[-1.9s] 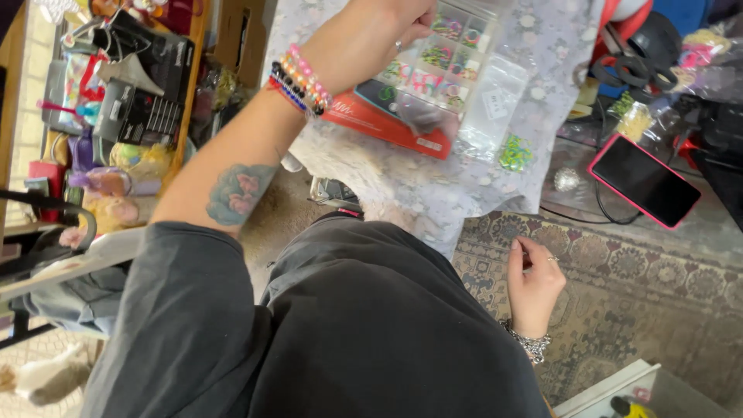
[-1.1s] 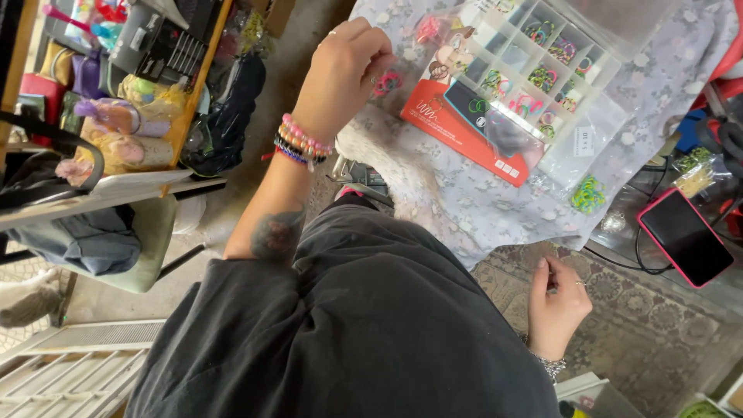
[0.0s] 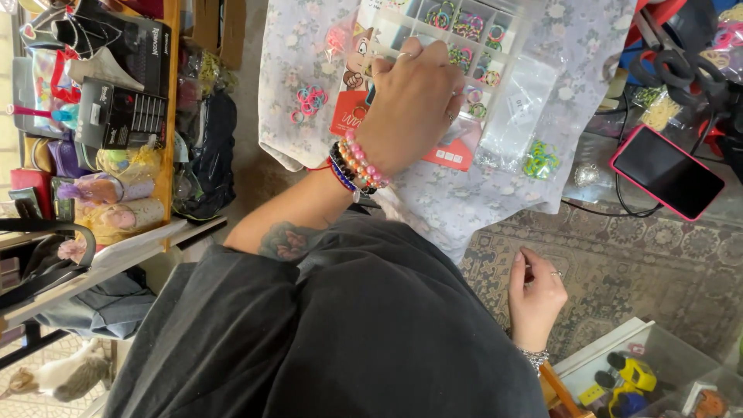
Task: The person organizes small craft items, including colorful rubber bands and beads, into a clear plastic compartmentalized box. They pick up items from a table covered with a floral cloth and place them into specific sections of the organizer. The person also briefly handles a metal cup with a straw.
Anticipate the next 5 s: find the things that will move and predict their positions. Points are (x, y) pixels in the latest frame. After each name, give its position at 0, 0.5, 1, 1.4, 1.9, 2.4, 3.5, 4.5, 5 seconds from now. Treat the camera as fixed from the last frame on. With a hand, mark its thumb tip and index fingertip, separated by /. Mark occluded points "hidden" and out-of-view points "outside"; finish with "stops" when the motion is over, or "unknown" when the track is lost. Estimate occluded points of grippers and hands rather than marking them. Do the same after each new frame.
left hand: (446, 98)/(450, 101) (431, 106)/(445, 108) (284, 111)/(287, 119) (293, 106)/(288, 106) (417, 73)/(422, 93) (424, 76)/(434, 85) (417, 103)/(440, 92) (405, 95)/(438, 94) (413, 93)/(438, 99)
right hand: (522, 257)/(522, 251) (525, 257)/(526, 251) (516, 245)/(517, 240) (501, 244)/(503, 238) (503, 254)/(502, 245) (502, 255)/(504, 248) (599, 235)/(598, 230) outside outside

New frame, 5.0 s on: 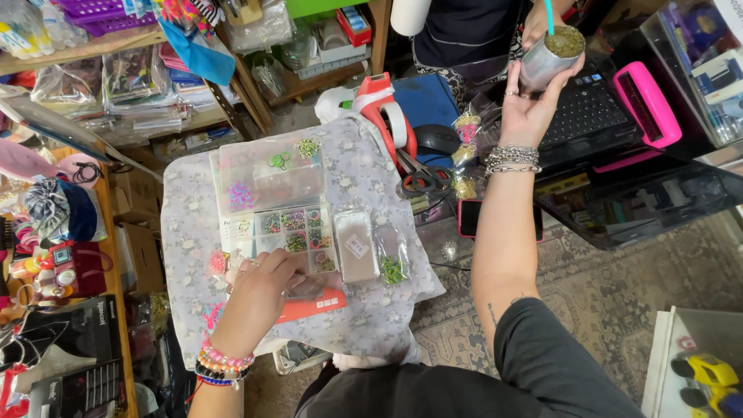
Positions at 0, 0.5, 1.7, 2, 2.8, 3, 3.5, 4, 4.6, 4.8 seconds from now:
metal mate cup with teal straw: (550, 58) (558, 61) (521, 209) (504, 273) outside outside outside outside outside (461, 390)
left hand: (279, 283)/(300, 277) (277, 289)/(307, 265) (310, 293)/(305, 270) (314, 295)/(305, 269) outside/(470, 399) outside/(469, 414) outside outside outside/(419, 361) (453, 411)/(435, 346)
right hand: (572, 74)/(564, 62) (578, 78)/(562, 65) (556, 209)/(512, 193) (547, 265)/(491, 251) outside/(467, 399) outside outside outside outside/(442, 350) (438, 417)/(449, 335)

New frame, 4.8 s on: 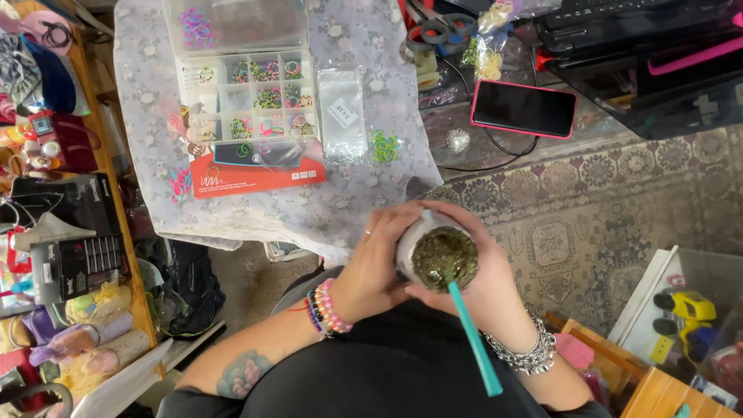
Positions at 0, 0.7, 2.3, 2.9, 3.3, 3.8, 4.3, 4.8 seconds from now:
metal mate cup with teal straw: (437, 252) (497, 169) hidden (480, 143) stops
left hand: (427, 283)/(417, 217) (316, 227)/(314, 226) (303, 82)/(294, 71) (284, 120)/(277, 125) (279, 110)/(268, 116) (254, 170)/(254, 182) (200, 201)/(213, 199) (179, 178)/(175, 174)
right hand: (411, 290)/(436, 211) (464, 190)/(503, 158) (447, 175)/(452, 161) (452, 233)/(454, 225) (424, 238)/(423, 228) (246, 207)/(257, 153) (216, 218)/(215, 204) (275, 227)/(287, 225)

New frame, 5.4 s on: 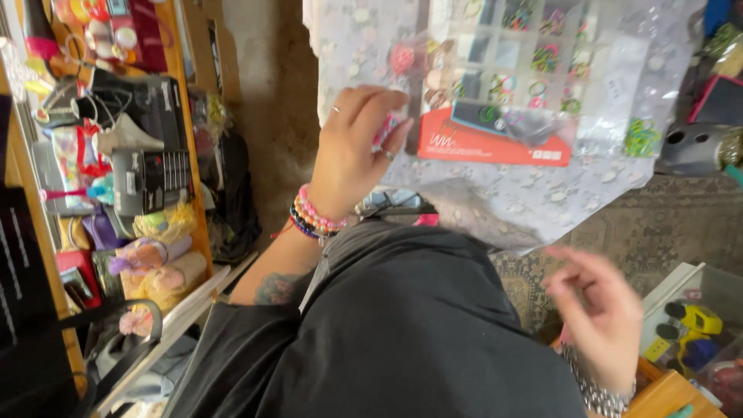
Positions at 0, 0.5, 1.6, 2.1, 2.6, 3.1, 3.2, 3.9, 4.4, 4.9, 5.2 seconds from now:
left hand: (404, 120)/(402, 100) (483, 76)/(506, 85) (523, 94)/(537, 95) (523, 111)/(516, 101) (506, 89)/(492, 100) (497, 100)/(499, 100) (498, 103)/(503, 99) (369, 122)/(378, 123) (473, 100)/(473, 109) (491, 64)/(505, 79) (487, 70)/(492, 101)
right hand: (554, 282)/(555, 250) (540, 336)/(536, 293) (601, 309)/(595, 275) (596, 304)/(588, 275) (602, 310)/(591, 284) (609, 307)/(595, 282) (609, 307)/(594, 281) (592, 287)/(575, 260) (599, 294)/(584, 266) (616, 309)/(604, 284) (619, 308)/(607, 280)

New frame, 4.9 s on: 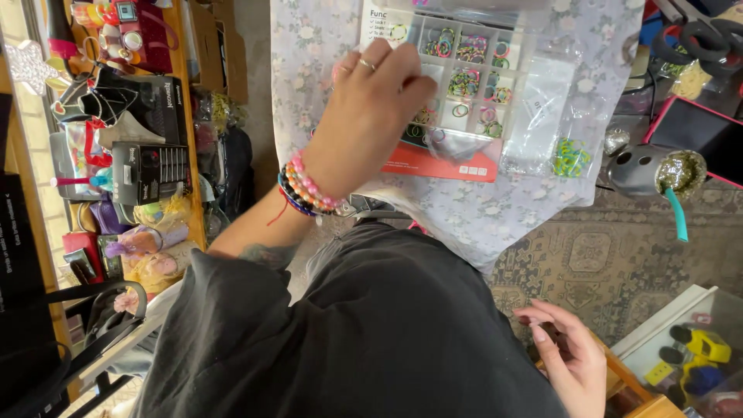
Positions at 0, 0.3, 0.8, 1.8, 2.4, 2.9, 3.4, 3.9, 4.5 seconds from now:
small pink rubber band: hidden hidden hidden hidden hidden hidden (404, 233) (336, 213) (323, 164)
left hand: (400, 89)/(407, 105) (410, 93)/(414, 122) (417, 79)/(411, 112) (418, 84)/(416, 109) (419, 79)/(415, 103) (428, 125)/(433, 129) (394, 230)/(391, 234) (329, 211)/(326, 213) (322, 163)/(314, 161)
right hand: (538, 327)/(533, 301) (540, 326)/(536, 298) (542, 331)/(540, 303) (547, 349)/(548, 319) (539, 343)/(543, 312) (539, 315)/(537, 300) (395, 243)/(416, 210) (351, 216)/(347, 205) (340, 232)/(342, 176)

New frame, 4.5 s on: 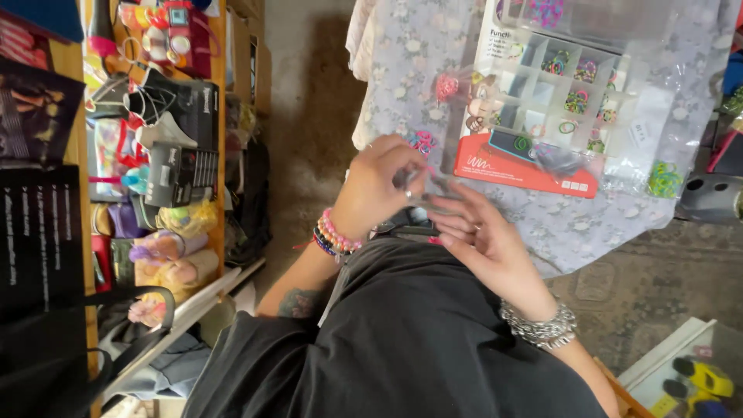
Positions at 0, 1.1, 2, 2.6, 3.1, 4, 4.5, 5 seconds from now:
left hand: (428, 171)/(422, 168) (636, 180)/(634, 177) (540, 178)/(555, 169) (507, 173)/(514, 175) (536, 159)/(528, 162) (534, 183)/(539, 167) (542, 189)/(544, 190) outside
right hand: (444, 240)/(450, 184) outside/(570, 396) (702, 396)/(665, 403) (582, 247)/(578, 244) (541, 167)/(559, 150) (558, 171)/(562, 173) (583, 177)/(583, 178) (605, 208)/(605, 201)

